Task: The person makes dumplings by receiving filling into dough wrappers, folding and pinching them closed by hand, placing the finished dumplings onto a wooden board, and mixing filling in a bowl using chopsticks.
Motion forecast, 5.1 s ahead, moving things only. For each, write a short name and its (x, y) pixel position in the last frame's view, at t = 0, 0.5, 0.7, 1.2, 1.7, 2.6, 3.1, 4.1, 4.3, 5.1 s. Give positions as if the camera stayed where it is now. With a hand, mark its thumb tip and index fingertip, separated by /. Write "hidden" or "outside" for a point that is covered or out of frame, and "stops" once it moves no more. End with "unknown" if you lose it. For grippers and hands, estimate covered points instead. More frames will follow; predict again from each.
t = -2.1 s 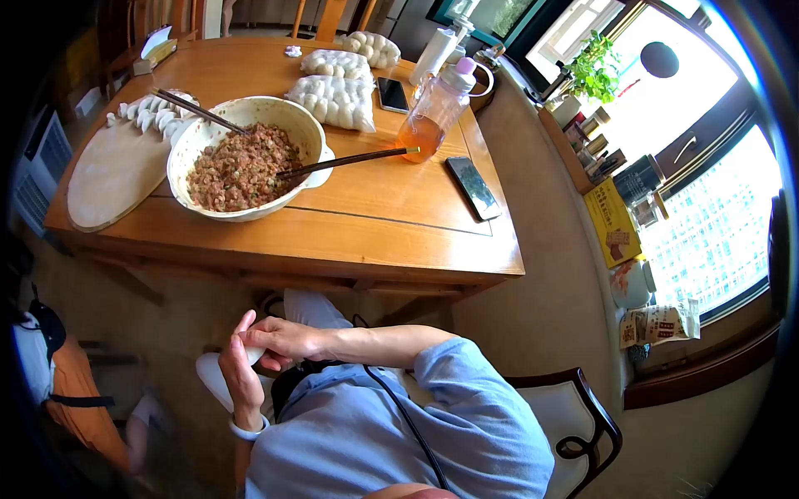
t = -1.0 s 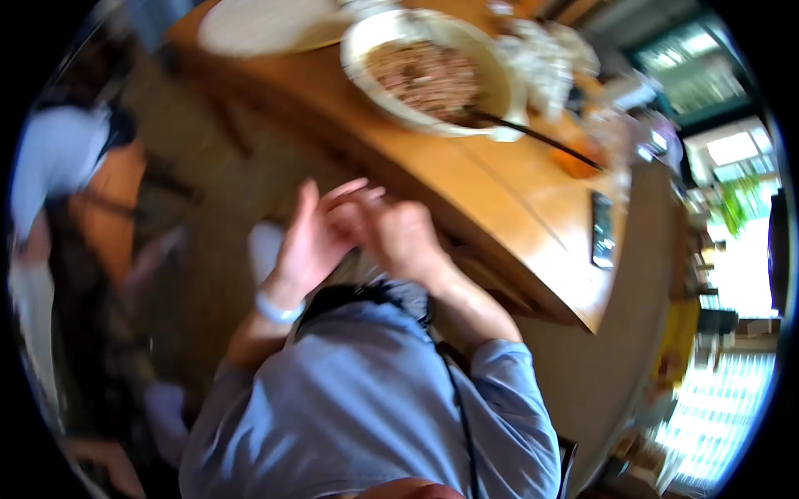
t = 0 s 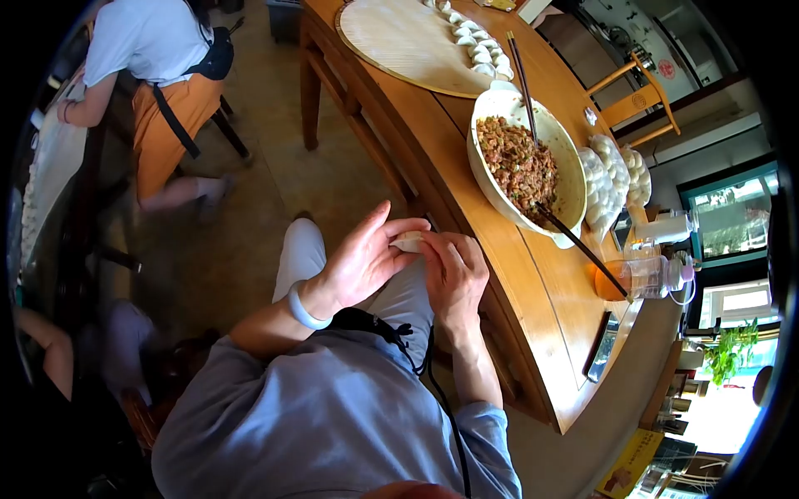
white folded dumpling: (409, 242) (402, 247) (398, 249) (390, 255) (384, 258) hidden hidden (417, 256) (418, 252) (397, 248)
left hand: (380, 202)/(429, 225) (381, 206)/(426, 228) (380, 209)/(422, 230) (375, 215)/(420, 235) (372, 221)/(414, 239) (370, 226)/(409, 246) (372, 230)/(402, 247) (414, 246)/(424, 211) (411, 237)/(424, 208) (387, 203)/(435, 216)
right hand: (428, 248)/(429, 237) (425, 249)/(421, 239) (421, 253)/(414, 242) (410, 256)/(399, 245) (403, 260)/(393, 251) (392, 267)/(386, 259) (388, 271)/(382, 262) (406, 265)/(408, 233) (405, 269)/(408, 232) (412, 244)/(410, 229)

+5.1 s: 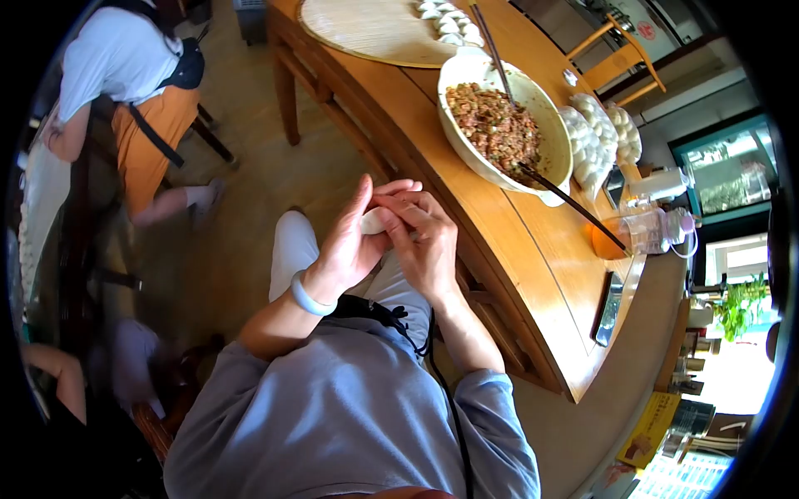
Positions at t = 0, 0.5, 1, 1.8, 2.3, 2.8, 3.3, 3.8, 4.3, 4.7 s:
white folded dumpling: (373, 221) (375, 227) (379, 228) (382, 238) (381, 240) (374, 245) (418, 205) (421, 216) (429, 222) (430, 230)
left hand: (357, 177)/(409, 184) (357, 184)/(407, 200) (366, 185)/(408, 203) (373, 191)/(407, 211) (375, 193)/(409, 213) (373, 190)/(406, 213) (395, 183)/(428, 174) (413, 197)/(434, 181) (425, 210)/(445, 200) (426, 213)/(449, 209)
right hand: (388, 215)/(384, 199) (395, 224)/(390, 213) (404, 222)/(398, 213) (401, 230)/(397, 221) (397, 234)/(391, 223) (386, 237)/(380, 229) (412, 217)/(423, 194) (432, 212)/(432, 198) (445, 218)/(449, 215) (449, 225)/(450, 217)

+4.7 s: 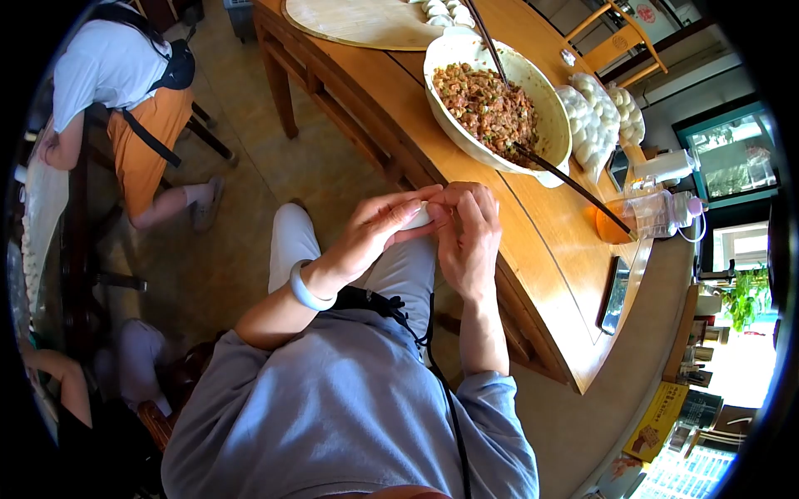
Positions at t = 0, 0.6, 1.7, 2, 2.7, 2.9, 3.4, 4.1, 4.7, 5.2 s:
white folded dumpling: (417, 216) (409, 221) (410, 225) (408, 229) hidden hidden hidden (392, 206) (405, 10) (402, 1)
left hand: (410, 197)/(437, 193) (385, 175)/(440, 198) (385, 179)/(434, 204) (385, 180)/(431, 207) (377, 180)/(420, 208) (376, 177)/(419, 206) (370, 177)/(413, 203) (354, 161)/(409, 174) (400, 16)/(401, 6) (408, 11)/(413, 6)
right hand: (437, 210)/(438, 201) (436, 211)/(435, 204) (440, 216)/(428, 202) (430, 218)/(421, 208) (398, 226)/(395, 217) (393, 226)/(389, 217) (392, 231)/(385, 221) (409, 219)/(416, 189) (517, 241)/(520, 235) (514, 233)/(517, 228)

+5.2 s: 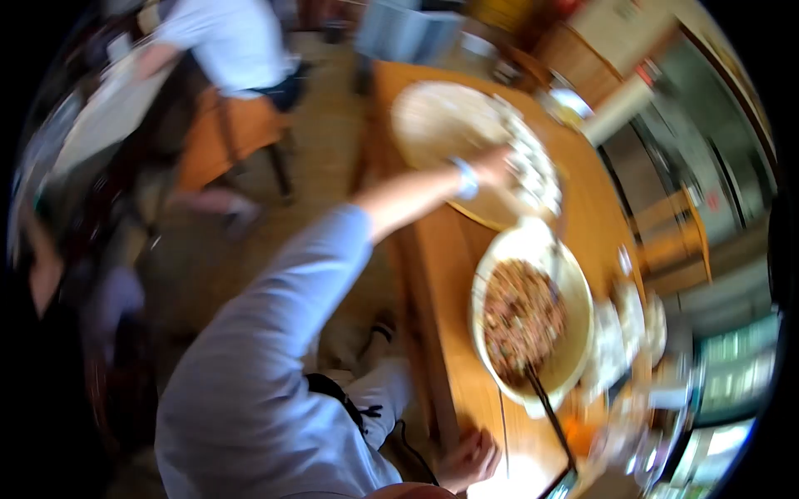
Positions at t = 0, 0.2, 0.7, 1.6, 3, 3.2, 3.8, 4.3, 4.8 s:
left hand: (507, 175)/(514, 170) (498, 164)/(503, 159) (512, 175)/(518, 173) (513, 165)/(513, 156) (508, 109)/(505, 112) (509, 113)/(505, 114) (311, 97)/(312, 96) (111, 124)/(111, 126) (127, 101)/(121, 104)

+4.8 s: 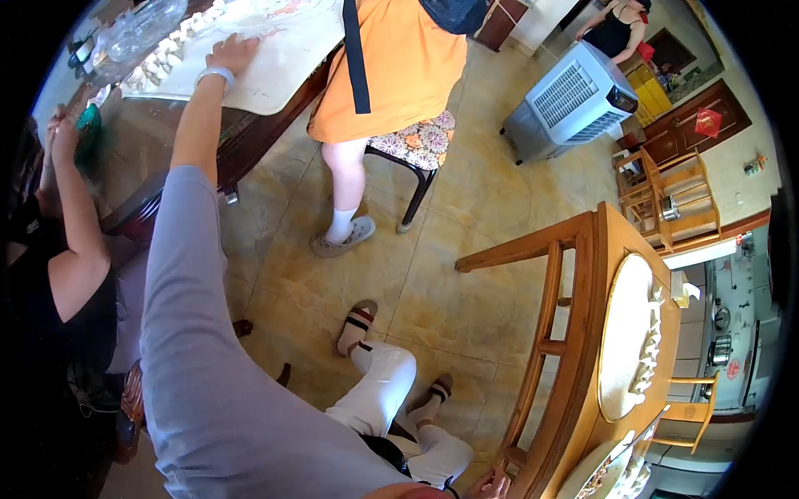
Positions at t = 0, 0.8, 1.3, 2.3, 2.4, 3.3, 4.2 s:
round dough wrapper: hidden hidden hidden hidden hidden (474, 474) outside
left hand: (258, 43)/(245, 40) (241, 52)/(217, 55) (242, 57)/(218, 70) (244, 50)/(228, 49) (250, 42)/(233, 44) (474, 476)/(493, 460) outside/(492, 495)
right hand: (492, 471)/(490, 472) (501, 458)/(502, 451) (501, 464)/(503, 459) (499, 480)/(498, 477) (498, 484)/(497, 482) outside/(510, 498) outside

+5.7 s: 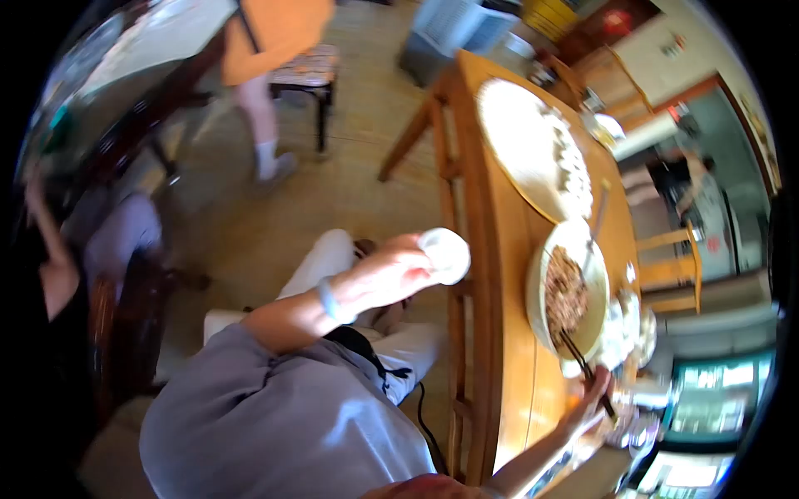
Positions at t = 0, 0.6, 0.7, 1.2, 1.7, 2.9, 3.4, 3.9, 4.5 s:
round dough wrapper: (443, 256) (475, 273) (480, 277) (497, 288) (511, 292) (527, 267) (522, 268) (532, 270) (547, 269)
pair of dark chopsticks: (588, 374) (606, 334) (604, 327) (602, 333) (608, 338) (596, 315) (599, 324) (597, 320) (606, 320)
left hand: (436, 264)/(457, 247) (461, 270)/(476, 261) (464, 275)/(480, 266) (483, 287)/(498, 278) (498, 290)/(514, 279) (518, 270)/(531, 257) (512, 271)/(525, 258) (520, 272)/(533, 260) (536, 275)/(552, 261)
right hand: (605, 376)/(600, 368) (624, 335)/(615, 330) (619, 324)/(610, 319) (618, 328)/(610, 323) (625, 337)/(617, 331) (625, 324)/(617, 321) (615, 322)/(605, 318) (617, 318)/(603, 315) (632, 329)/(623, 325)

